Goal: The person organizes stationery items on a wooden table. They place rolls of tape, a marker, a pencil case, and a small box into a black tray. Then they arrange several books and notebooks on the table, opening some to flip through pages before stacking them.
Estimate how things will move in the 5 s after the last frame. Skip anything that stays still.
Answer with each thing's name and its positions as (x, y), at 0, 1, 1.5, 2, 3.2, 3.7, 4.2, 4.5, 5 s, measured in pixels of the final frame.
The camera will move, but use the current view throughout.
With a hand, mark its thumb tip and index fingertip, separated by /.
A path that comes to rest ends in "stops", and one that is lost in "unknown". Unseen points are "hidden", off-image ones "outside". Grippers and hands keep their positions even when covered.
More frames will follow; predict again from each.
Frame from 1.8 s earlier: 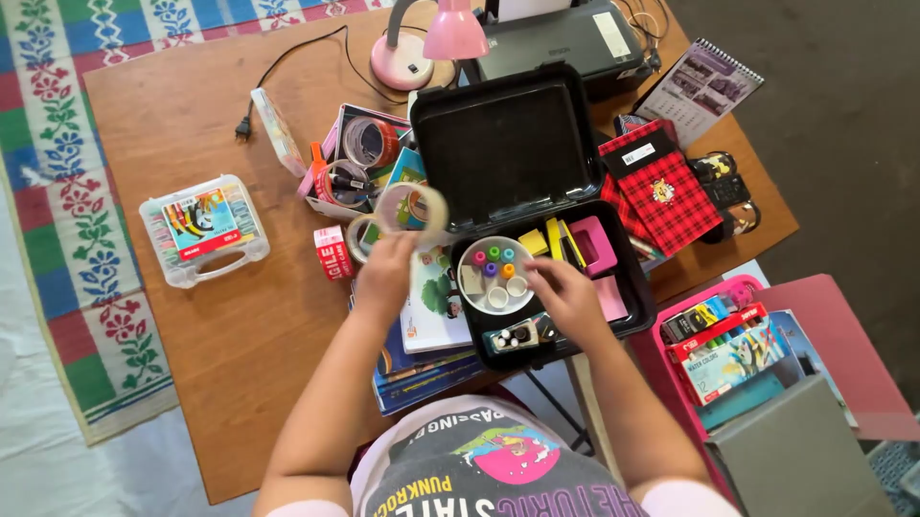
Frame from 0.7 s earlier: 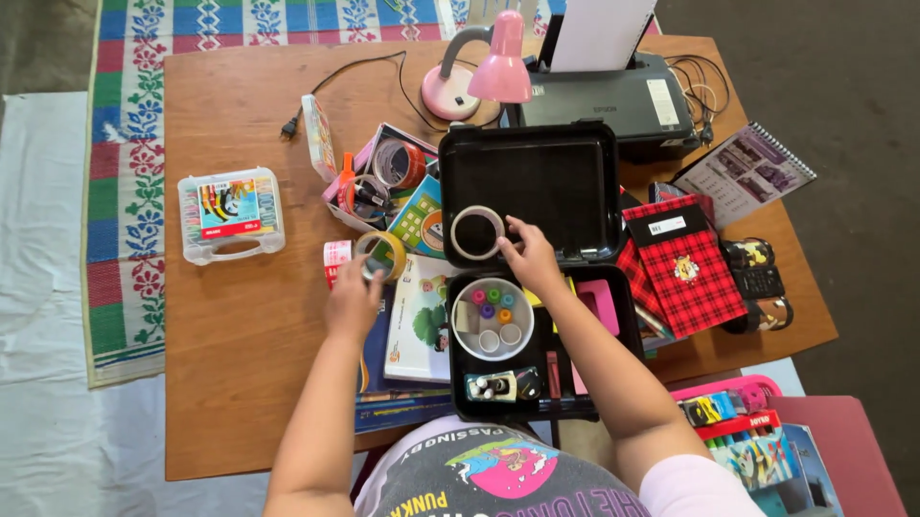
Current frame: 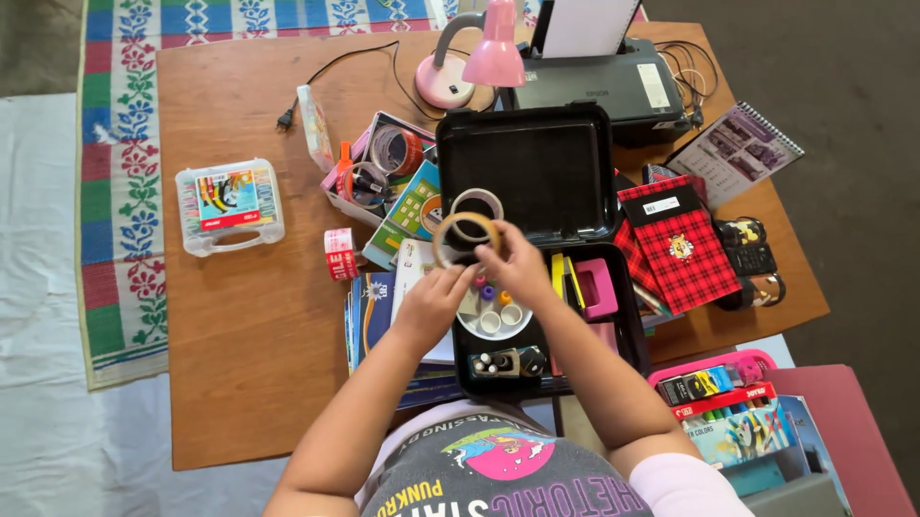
yellowish tape roll: (467, 241) (525, 214) stops
red and white fragile tape roll: (341, 254) (340, 255) (410, 228) (554, 214) (578, 203) stops
small pink eraser pack: hidden hidden hidden (495, 294) (477, 308) (473, 267) (468, 223) stops
left hand: (463, 282)/(474, 269) (341, 269)/(327, 263) (408, 262)/(409, 247) (480, 271)/(495, 251) (462, 301)/(482, 294) (471, 303)/(475, 299) (469, 219)/(462, 204) (447, 192)/(444, 180) (408, 173)/(414, 154)
right hand: (480, 246)/(491, 220) (542, 216)/(553, 196) (501, 238)/(496, 225) (569, 215)/(575, 191) (601, 196)/(608, 189) (587, 205)/(611, 184) (540, 267)/(540, 248) (543, 283)/(541, 265) (541, 288)/(536, 274)

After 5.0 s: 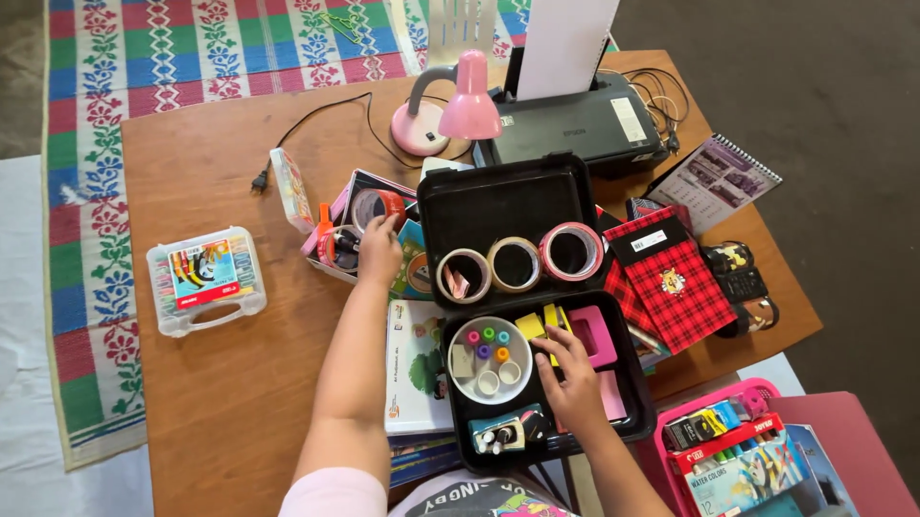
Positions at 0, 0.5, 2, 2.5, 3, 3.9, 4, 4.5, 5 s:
orange-red tape roll: (378, 210) (468, 231) (455, 222) stops
white tape roll with red print: (342, 246) (342, 246) (344, 242) (363, 232) (476, 286) (501, 211) stops
black marker with white cap: hidden hidden hidden hidden (340, 257) (340, 257) (340, 257) (340, 257) (334, 239)
left hand: (392, 234)/(396, 214) (465, 274)/(473, 263) (335, 251)/(329, 247) (350, 257)/(341, 236) (458, 302)/(461, 282) (429, 353)/(432, 325) (428, 351)/(430, 323) (378, 292)/(376, 274) (362, 260)/(358, 255)
right hand: (540, 359)/(533, 343) (487, 245)/(496, 221) (518, 333)/(508, 317) (516, 342)/(507, 326) (500, 308)/(507, 273) (523, 219)/(525, 200) (520, 220)/(525, 201) (524, 316)/(517, 298) (526, 354)/(519, 338)

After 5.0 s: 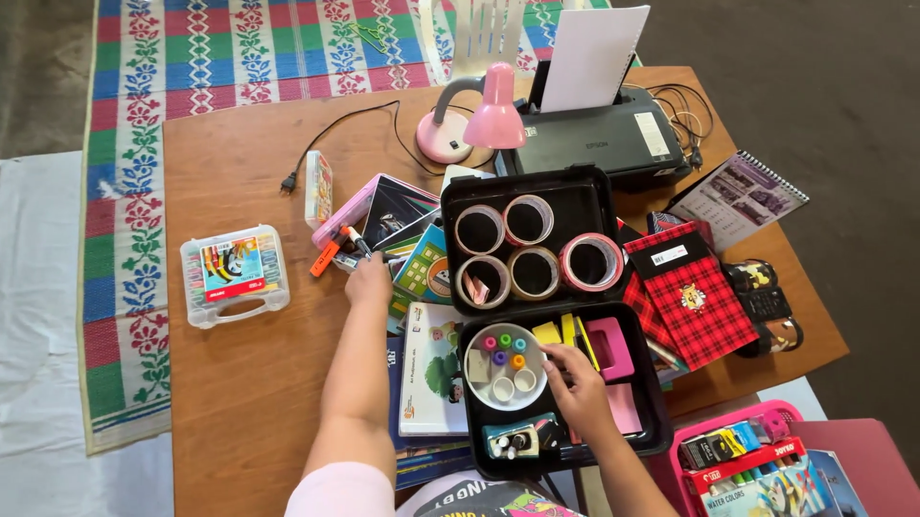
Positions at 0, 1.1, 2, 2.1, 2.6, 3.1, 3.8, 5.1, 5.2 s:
red and white fragile tape roll: (591, 263) (591, 263) (591, 263) (591, 263) (588, 262) (543, 272) stops
black marker with white cap: (361, 244) (533, 380) (465, 369) (464, 366) (464, 361) (476, 365) (496, 372) (478, 375) (474, 367)
left hand: (385, 265)/(381, 260) (474, 388)/(486, 377) (440, 398)/(440, 379) (438, 397)/(438, 379) (438, 396)/(436, 377) (448, 396)/(447, 377) (469, 392)/(467, 372) (457, 394)/(456, 376) (453, 389)/(450, 369)
right hand: (546, 366)/(539, 349) (532, 363)/(522, 343) (528, 305)/(529, 298) (527, 305)/(528, 299) (566, 289)/(571, 276) (530, 301)/(531, 289) (540, 319)/(541, 298) (541, 301)/(548, 292) (537, 301)/(545, 292)

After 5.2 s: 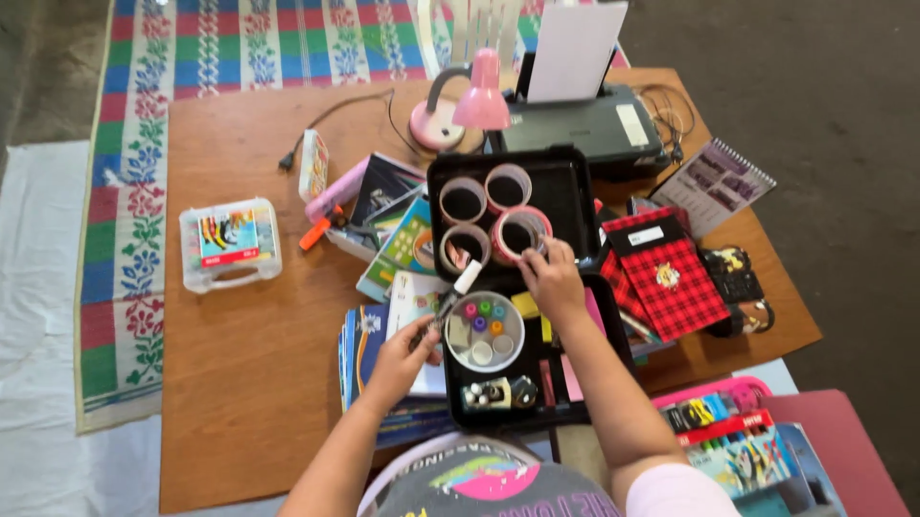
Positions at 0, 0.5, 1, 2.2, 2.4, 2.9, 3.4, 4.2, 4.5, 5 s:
black marker with white cap: (451, 297) (450, 295) (445, 297) (495, 299) (546, 257) (532, 254) (543, 258) stops
orange utility knife: (315, 233) (315, 233) (315, 233) (315, 233) (315, 233) (315, 233) (315, 233) (323, 227) (326, 227) (398, 264)
left hand: (434, 334)/(434, 319) (433, 331)/(435, 316) (429, 332)/(429, 317) (467, 325)/(471, 306) (464, 323)/(459, 288) (412, 314)/(416, 296) (328, 264)/(325, 252) (324, 239)/(319, 248) (322, 255)/(324, 244) (375, 300)/(382, 286)
right hand: (518, 260)/(526, 251) (534, 230)/(536, 215) (528, 226)/(530, 211) (514, 288)/(513, 272) (567, 257)/(575, 244) (533, 255)/(546, 248) (543, 264)/(570, 244) (545, 302)/(549, 290) (535, 297)/(534, 284) (491, 298)/(490, 275)

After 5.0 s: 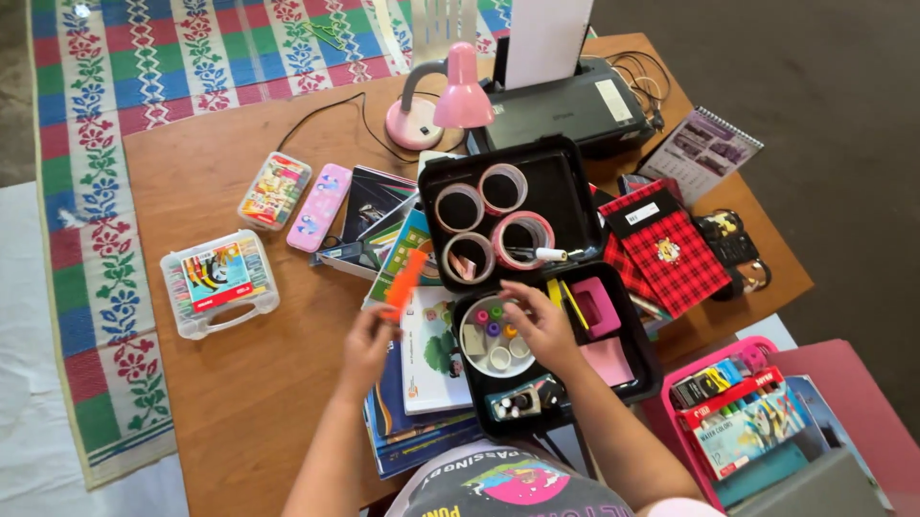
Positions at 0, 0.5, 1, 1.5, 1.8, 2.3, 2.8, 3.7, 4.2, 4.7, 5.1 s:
orange utility knife: (404, 283) (534, 271) (525, 245) (521, 253) stops
blue-grey correction tape: (341, 253) (341, 253) (341, 253) (341, 253) (332, 254) (329, 247) (345, 247) (503, 291) (546, 238) (544, 251) (544, 251)
left hand: (386, 323)/(391, 308) (453, 365)/(455, 336) (430, 367)/(433, 343) (380, 291)/(380, 276) (361, 255)/(357, 246) (362, 255)/(358, 247) (387, 246)/(372, 230) (506, 331)/(502, 307) (474, 343)/(473, 314) (391, 276)/(395, 264) (365, 248)/(367, 244)
right hand: (507, 308)/(503, 284) (557, 282)/(561, 271) (539, 258)/(535, 246) (559, 286)/(557, 268) (563, 302)/(556, 287) (557, 308)/(551, 292) (527, 310)/(518, 297) (502, 320)/(495, 297) (544, 248)/(566, 231) (558, 269)/(573, 243) (561, 313)/(560, 293)

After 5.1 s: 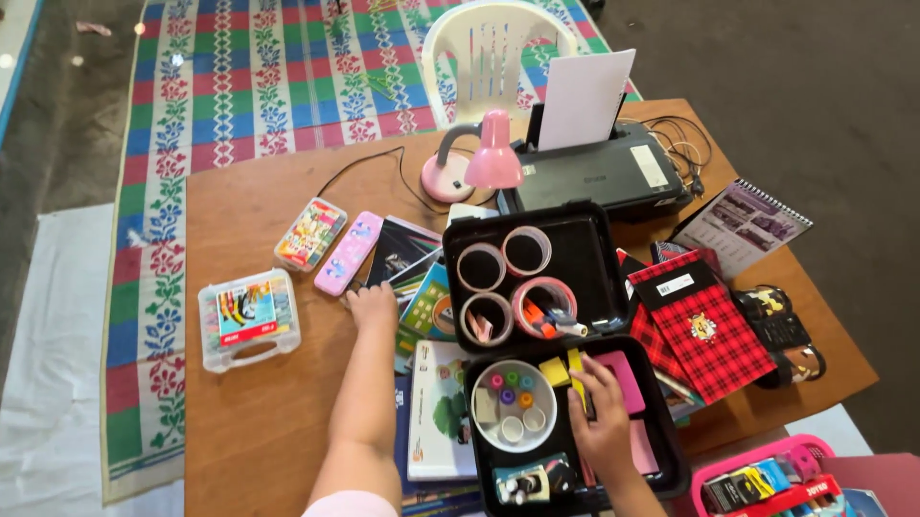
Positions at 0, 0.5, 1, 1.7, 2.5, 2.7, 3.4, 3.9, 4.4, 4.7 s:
black and clear pen: hidden (361, 303) (388, 305) (568, 306) (556, 316) (574, 314) stops
pink pencil case: (348, 253) (348, 253) (348, 253) (348, 253) (348, 253) (348, 253) (351, 250) (359, 246) (362, 251) (355, 234)
left hand: (384, 297)/(387, 293) (389, 286)/(389, 284) (391, 318)/(393, 306) (454, 422)/(460, 400) (426, 413)/(434, 396) (423, 407)/(431, 391) (348, 275)/(340, 266) (345, 269)/(330, 257) (355, 265)/(339, 267) (350, 254)/(344, 252)
right hand: (572, 395)/(572, 372) (563, 395)/(562, 373) (533, 395)/(529, 370) (580, 332)/(584, 323) (570, 339)/(564, 315) (574, 347)/(580, 311) (592, 375)/(602, 349) (588, 371)/(601, 347) (581, 367)/(589, 348) (585, 371)/(585, 351)

